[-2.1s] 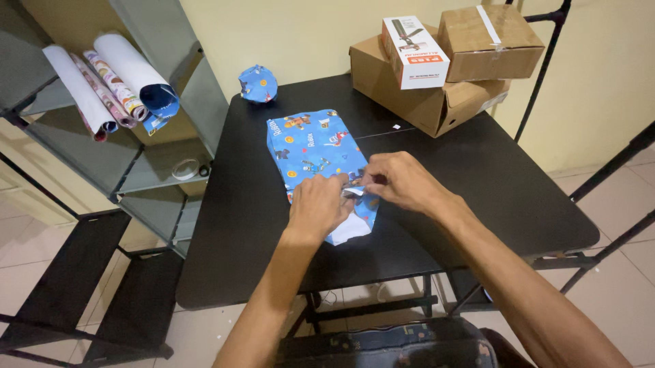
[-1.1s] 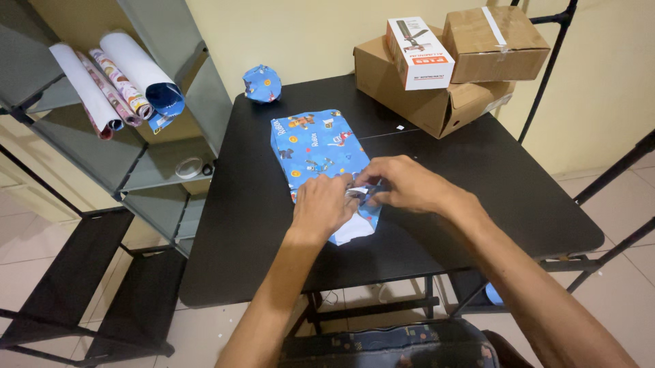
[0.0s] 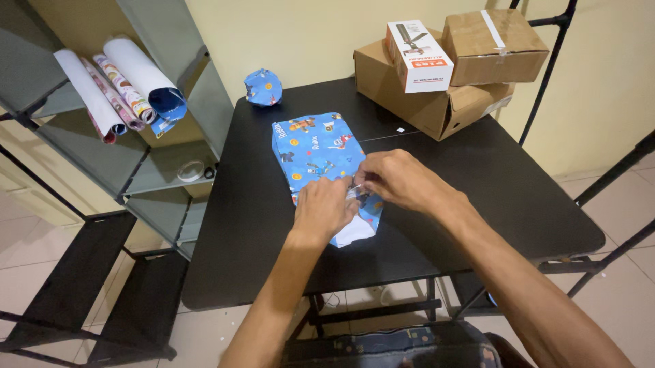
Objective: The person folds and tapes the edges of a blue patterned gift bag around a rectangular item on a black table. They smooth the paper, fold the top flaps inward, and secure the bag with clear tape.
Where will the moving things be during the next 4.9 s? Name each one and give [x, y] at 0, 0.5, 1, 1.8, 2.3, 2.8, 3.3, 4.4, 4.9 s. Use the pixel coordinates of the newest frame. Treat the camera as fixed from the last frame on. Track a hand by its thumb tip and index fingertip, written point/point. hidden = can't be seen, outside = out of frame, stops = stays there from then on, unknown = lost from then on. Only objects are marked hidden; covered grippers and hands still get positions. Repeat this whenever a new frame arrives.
right hand: [366, 187]/[363, 179] [361, 187]/[362, 178] [362, 191]/[363, 183] [376, 188]/[374, 178] [374, 190]/[375, 181] [370, 186]/[373, 177] [382, 193]/[386, 184] [377, 255]/[369, 219] [372, 264]/[366, 214]

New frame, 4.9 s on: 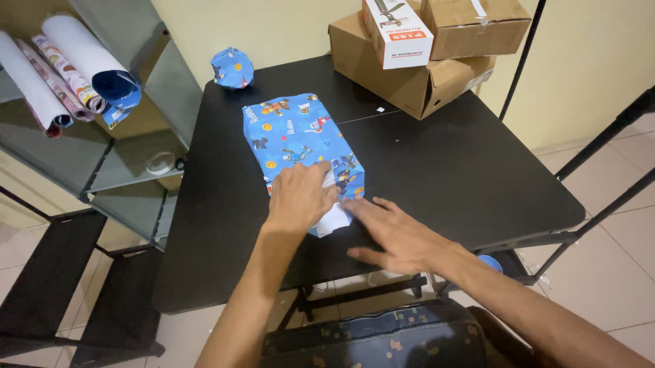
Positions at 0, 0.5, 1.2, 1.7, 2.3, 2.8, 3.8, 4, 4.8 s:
right hand: [351, 252]/[343, 201] [356, 240]/[348, 208] [350, 238]/[353, 199] [352, 250]/[350, 214] [353, 252]/[355, 212] [350, 251]/[354, 205] [354, 266]/[346, 221] [354, 250]/[357, 202] [356, 257]/[357, 206]

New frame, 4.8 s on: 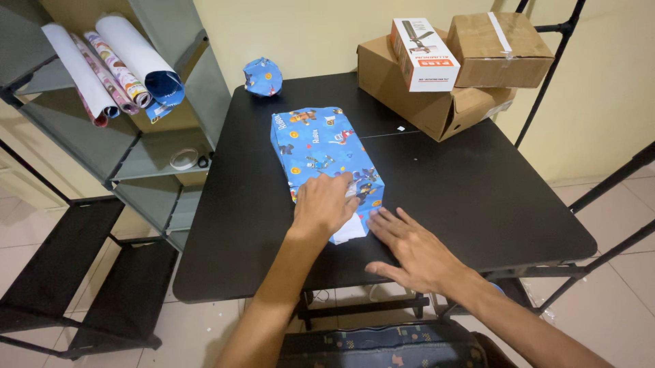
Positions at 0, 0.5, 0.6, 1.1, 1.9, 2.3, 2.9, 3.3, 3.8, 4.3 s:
left hand: [356, 199]/[346, 185] [356, 200]/[346, 185] [360, 204]/[346, 188] [311, 202]/[322, 178] [287, 231]/[301, 206] [300, 217]/[302, 211] [304, 213]/[303, 206] [306, 215]/[308, 210] [314, 218]/[317, 210] [315, 221]/[315, 219]
right hand: [370, 269]/[373, 220] [379, 226]/[382, 189] [375, 209]/[373, 175] [365, 199]/[362, 184] [373, 202]/[364, 190] [371, 203]/[364, 191] [371, 200]/[363, 189] [371, 204]/[364, 189] [368, 212]/[364, 198] [372, 217]/[370, 209]

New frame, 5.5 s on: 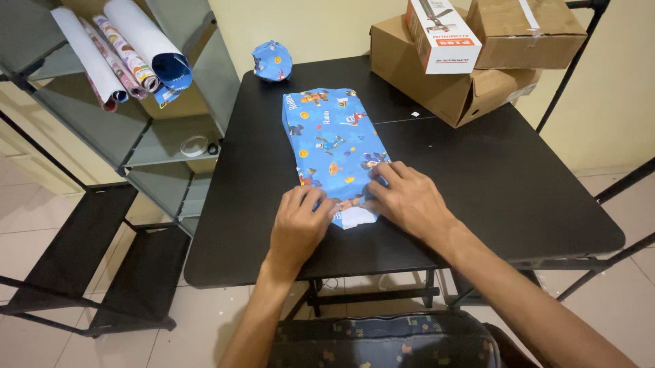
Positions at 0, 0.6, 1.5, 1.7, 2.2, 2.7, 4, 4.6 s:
box wrapped in blue patterned paper: [334, 151] [335, 150] [337, 148] [337, 146] [343, 141] [341, 133] [335, 109] [334, 108]
left hand: [335, 209]/[330, 204] [333, 200]/[326, 202] [345, 200]/[337, 168] [343, 199]/[344, 168] [337, 196]/[339, 189] [323, 191]/[337, 178] [330, 163]/[325, 157] [329, 161]/[326, 156]
right hand: [366, 206]/[376, 191] [369, 201]/[370, 183] [370, 203]/[374, 180] [369, 199]/[374, 176] [369, 196]/[374, 175] [369, 185]/[369, 164] [357, 155]/[362, 144] [365, 161]/[365, 153]

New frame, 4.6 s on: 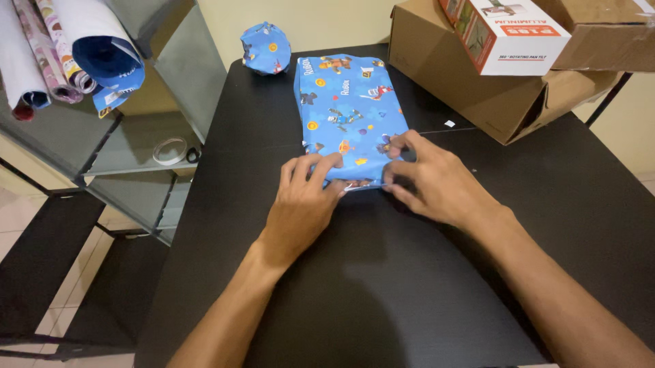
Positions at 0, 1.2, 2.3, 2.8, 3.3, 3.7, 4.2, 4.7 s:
left hand: [343, 190]/[339, 184] [344, 188]/[339, 183] [342, 181]/[341, 161] [349, 175]/[347, 165] [358, 189]/[361, 146] [353, 180]/[357, 148] [346, 186]/[354, 152] [358, 183]/[356, 150]
right hand: [390, 191]/[391, 181] [388, 187]/[391, 174] [381, 175]/[388, 160] [374, 173]/[385, 153] [376, 174]/[386, 155] [376, 174]/[387, 156] [377, 174]/[386, 155] [377, 184]/[384, 155]

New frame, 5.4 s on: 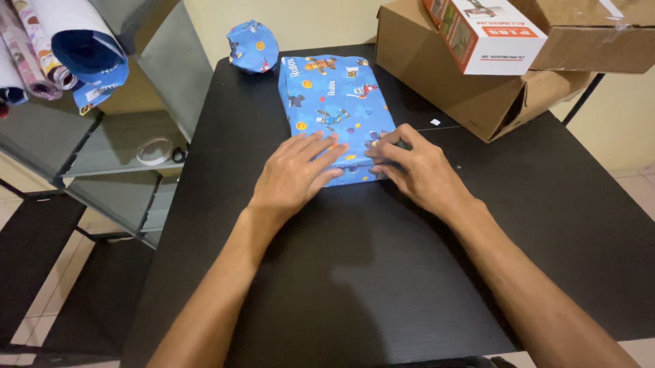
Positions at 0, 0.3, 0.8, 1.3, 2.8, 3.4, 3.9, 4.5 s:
box wrapped in blue patterned paper: [337, 120] [336, 119] [338, 115] [335, 115] [344, 114] [340, 87] [340, 89] [339, 104]
left hand: [339, 173]/[345, 146] [338, 173]/[340, 147] [340, 180]/[338, 143] [354, 182]/[359, 150] [289, 137]/[298, 147] [283, 142]/[274, 120] [287, 140]/[281, 129] [266, 141]/[269, 110]
right hand: [375, 171]/[370, 153] [379, 161]/[375, 140] [389, 156]/[380, 139] [374, 179]/[373, 142] [388, 142]/[393, 135] [375, 167]/[401, 112] [369, 173]/[402, 111] [384, 179]/[380, 122]

